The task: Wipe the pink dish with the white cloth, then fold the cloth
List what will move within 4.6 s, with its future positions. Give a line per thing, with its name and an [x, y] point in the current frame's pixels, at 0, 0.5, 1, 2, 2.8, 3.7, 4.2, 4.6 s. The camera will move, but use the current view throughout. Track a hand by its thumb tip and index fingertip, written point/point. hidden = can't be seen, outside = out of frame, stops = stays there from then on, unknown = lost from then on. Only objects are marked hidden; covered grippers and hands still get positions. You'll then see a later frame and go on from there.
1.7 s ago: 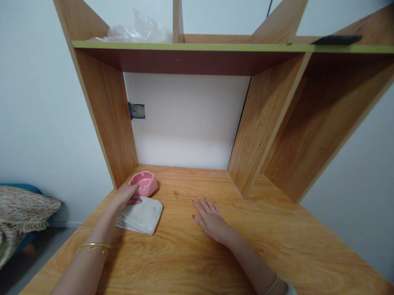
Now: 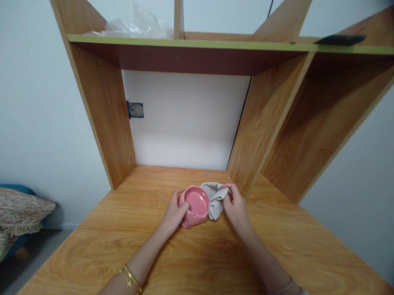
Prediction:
pink faceted dish: [195, 205] [191, 204] [193, 207] [197, 205] [206, 191] [198, 208] [202, 194] [200, 196]
white cloth: [215, 199] [205, 199] [208, 206] [208, 209] [212, 210] [212, 219] [209, 215] [207, 216]
left hand: [188, 205]/[185, 193] [186, 206]/[185, 189] [192, 212]/[191, 189] [196, 218]/[197, 190] unknown
right hand: [224, 193]/[220, 189] [203, 202]/[209, 184] [200, 206]/[208, 186] [206, 206]/[210, 183] [209, 195]/[210, 189] [208, 203]/[212, 181] [211, 197]/[215, 184] [206, 197]/[209, 188]

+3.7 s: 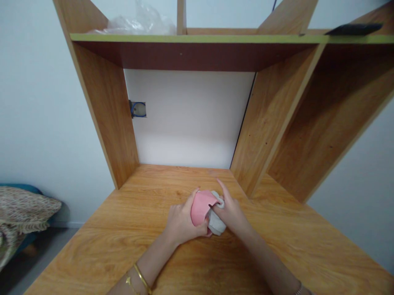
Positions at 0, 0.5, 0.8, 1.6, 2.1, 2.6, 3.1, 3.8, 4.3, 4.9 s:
pink faceted dish: [203, 207] [206, 193] [204, 195] [203, 199] [202, 206] [199, 203] [198, 209] [205, 193] [204, 198] [202, 204]
left hand: [207, 220]/[197, 190] [210, 213]/[190, 183] [210, 217]/[192, 184] [205, 215]/[192, 186] [204, 219]/[194, 190] [199, 211]/[192, 187] [199, 217]/[197, 192] [208, 215]/[191, 189] [207, 215]/[194, 194] [204, 215]/[195, 194]
right hand: [213, 202]/[216, 179] [215, 196]/[220, 183] [210, 196]/[214, 187] [207, 202]/[217, 184] [211, 200]/[220, 179] unknown

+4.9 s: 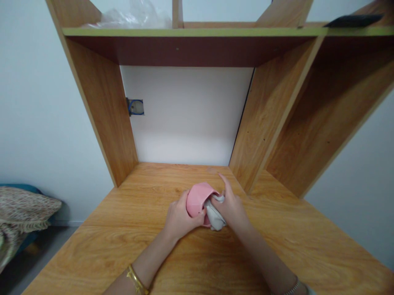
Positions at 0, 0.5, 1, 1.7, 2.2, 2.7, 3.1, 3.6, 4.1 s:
pink faceted dish: [201, 201] [199, 199] [196, 195] [199, 199] [198, 201] [198, 200] [201, 203] [202, 195] [204, 192]
white cloth: [215, 215] [214, 214] [212, 212] [214, 214] [213, 209] [211, 208] [214, 211] [214, 207] [214, 208]
left hand: [203, 212]/[193, 191] [201, 209]/[192, 191] [196, 200]/[188, 189] [201, 208]/[192, 190] [200, 208]/[192, 191] [199, 206]/[191, 190] [201, 209]/[195, 192] [202, 204]/[189, 182] [210, 211]/[196, 194]
right hand: [212, 194]/[219, 175] [209, 195]/[218, 179] [207, 203]/[216, 206] [210, 200]/[220, 196] [211, 198]/[217, 195] [204, 206]/[205, 200] [211, 201]/[213, 198] [213, 192]/[215, 195] [205, 196]/[207, 199]

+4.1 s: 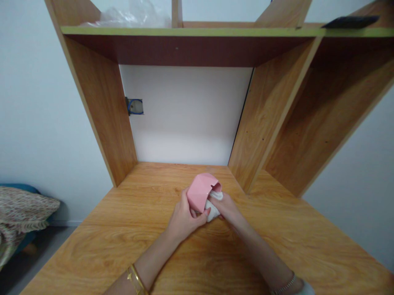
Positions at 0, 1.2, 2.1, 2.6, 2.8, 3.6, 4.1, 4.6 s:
left hand: [209, 210]/[195, 193] [203, 208]/[192, 195] [204, 205]/[190, 184] [206, 209]/[193, 188] [204, 207]/[192, 188] [201, 201]/[187, 180] [204, 204]/[190, 185] [206, 210]/[194, 187]
right hand: [204, 195]/[206, 198] [211, 195]/[215, 183] [214, 194]/[216, 179] [206, 195]/[219, 180] [208, 196]/[220, 177] [212, 195]/[216, 178] [206, 197]/[214, 181] [210, 196]/[219, 176]

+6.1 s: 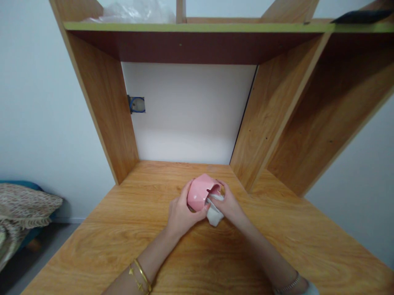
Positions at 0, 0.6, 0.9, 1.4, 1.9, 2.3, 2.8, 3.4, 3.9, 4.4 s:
pink faceted dish: [203, 192] [200, 200] [201, 193] [204, 189] [203, 191] [202, 192] [203, 199] [206, 187] [203, 192] [201, 200]
left hand: [206, 206]/[192, 181] [204, 206]/[193, 186] [202, 198]/[188, 179] [205, 202]/[192, 182] [206, 204]/[193, 184] [206, 206]/[193, 185] [205, 208]/[196, 188] [207, 202]/[194, 183] [206, 206]/[193, 185] [203, 206]/[195, 187]
right hand: [208, 196]/[216, 181] [211, 198]/[214, 178] [216, 194]/[219, 177] [210, 193]/[214, 182] [209, 196]/[217, 181] [211, 194]/[221, 178] [211, 198]/[215, 180] [215, 190]/[217, 178] [208, 195]/[217, 180] [211, 197]/[216, 178]

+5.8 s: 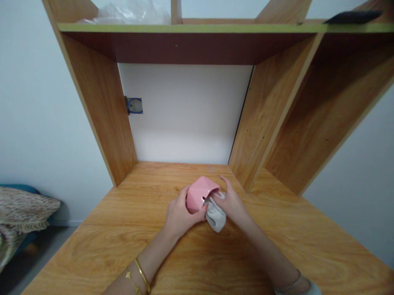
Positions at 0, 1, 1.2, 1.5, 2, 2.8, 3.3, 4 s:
pink faceted dish: [201, 194] [205, 184] [202, 187] [202, 190] [200, 199] [202, 190] [202, 188] [201, 196]
left hand: [204, 208]/[192, 187] [203, 202]/[185, 178] [203, 202]/[191, 186] [204, 206]/[191, 187] [202, 205]/[191, 187] [198, 198]/[182, 175] [204, 204]/[191, 185] [204, 207]/[192, 187]

